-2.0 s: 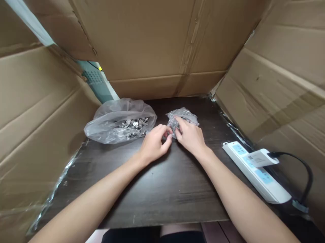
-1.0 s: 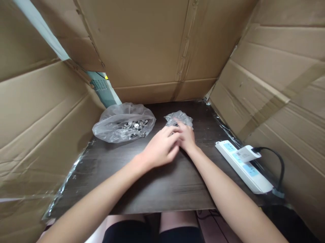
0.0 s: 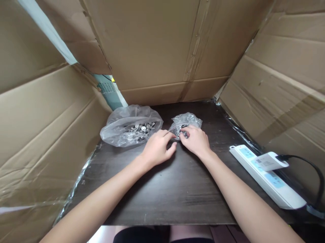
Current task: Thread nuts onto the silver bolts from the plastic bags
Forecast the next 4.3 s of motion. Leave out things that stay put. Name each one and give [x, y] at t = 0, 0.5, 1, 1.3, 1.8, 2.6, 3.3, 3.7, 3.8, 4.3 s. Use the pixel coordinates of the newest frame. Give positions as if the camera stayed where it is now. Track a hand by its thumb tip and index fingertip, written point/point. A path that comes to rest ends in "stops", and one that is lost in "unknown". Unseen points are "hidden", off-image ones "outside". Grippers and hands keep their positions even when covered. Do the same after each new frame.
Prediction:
left hand: [174, 142]/[175, 137] [149, 131]/[148, 126] [150, 128]/[149, 126] [151, 127]/[150, 126] [147, 129]/[146, 128] [142, 129]/[144, 128] [179, 151]/[183, 143] [177, 151]/[178, 142] [178, 151]/[179, 141] [183, 154]/[184, 137]
right hand: [182, 133]/[180, 131] [183, 135]/[181, 133] [173, 139]/[170, 140] [166, 142]/[164, 144] [188, 130]/[183, 130] [194, 130]/[191, 123] [177, 130]/[179, 129] [181, 131]/[179, 128] [181, 131]/[177, 128] [182, 130]/[181, 129]

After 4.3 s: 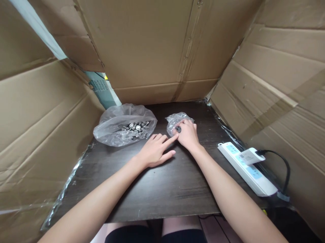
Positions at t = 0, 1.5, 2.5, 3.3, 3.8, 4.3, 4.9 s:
left hand: [175, 152]/[176, 135] [164, 145]/[166, 139] [160, 138]/[160, 137] [173, 140]/[172, 138] [173, 129]/[173, 129] [177, 139]/[180, 131] [180, 143]/[179, 140]
right hand: [174, 129]/[174, 128] [174, 125]/[170, 126] [160, 139]/[156, 141] [184, 125]/[177, 125] [180, 128]/[177, 129] [182, 133]/[180, 126] [184, 134]/[184, 134]

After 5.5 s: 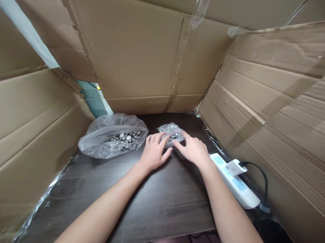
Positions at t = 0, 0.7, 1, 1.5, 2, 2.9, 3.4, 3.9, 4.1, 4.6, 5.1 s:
left hand: [170, 148]/[170, 137] [175, 160]/[175, 150] [175, 159]/[175, 150] [173, 158]/[174, 149] [149, 149]/[154, 144] [147, 148]/[150, 146] stops
right hand: [175, 140]/[179, 133] [179, 146]/[176, 140] [178, 141]/[176, 140] [174, 140]/[175, 138] [161, 145]/[161, 144] [156, 151]/[152, 152] [151, 149]/[151, 147] [149, 151]/[147, 153] [152, 152]/[147, 152] [149, 151]/[149, 152] [148, 153]/[147, 150]

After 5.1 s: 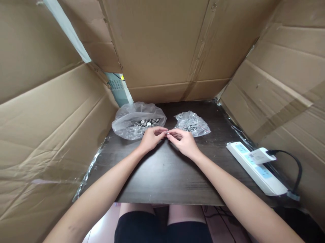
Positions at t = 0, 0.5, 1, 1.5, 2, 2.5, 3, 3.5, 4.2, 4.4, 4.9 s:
right hand: [167, 136]/[165, 134] [168, 135]/[170, 133] [172, 133]/[170, 134] [195, 127]/[191, 128] [193, 128]/[192, 128] [194, 127]/[193, 128] [174, 130]/[171, 131] [171, 133]/[170, 134] [171, 135]/[167, 134] [170, 135]/[167, 134] [170, 132]/[173, 141]

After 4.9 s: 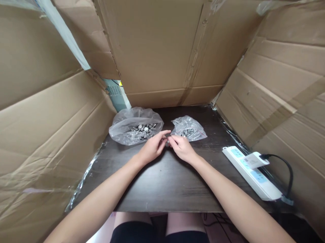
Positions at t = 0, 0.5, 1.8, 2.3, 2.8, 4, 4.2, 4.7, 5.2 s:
left hand: [166, 140]/[170, 132] [164, 138]/[167, 128] [167, 141]/[167, 140] [165, 142]/[166, 141] [165, 143]/[166, 143] [168, 140]/[167, 139] stops
right hand: [168, 137]/[170, 146] [169, 139]/[170, 146] [168, 139]/[170, 143] [170, 139]/[171, 146] [169, 142]/[173, 150] [168, 140]/[167, 142] [169, 140]/[167, 140] [169, 138]/[173, 146] [174, 142]/[171, 147]

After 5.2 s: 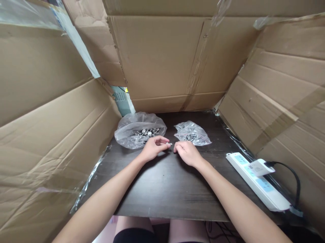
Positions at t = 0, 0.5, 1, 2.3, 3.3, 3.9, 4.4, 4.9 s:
right hand: [177, 146]/[174, 152] [177, 146]/[170, 144] [177, 147]/[169, 141] [173, 143]/[173, 144] [174, 141]/[173, 138] [171, 147]/[171, 150] [170, 145]/[173, 151] [170, 147]/[170, 148]

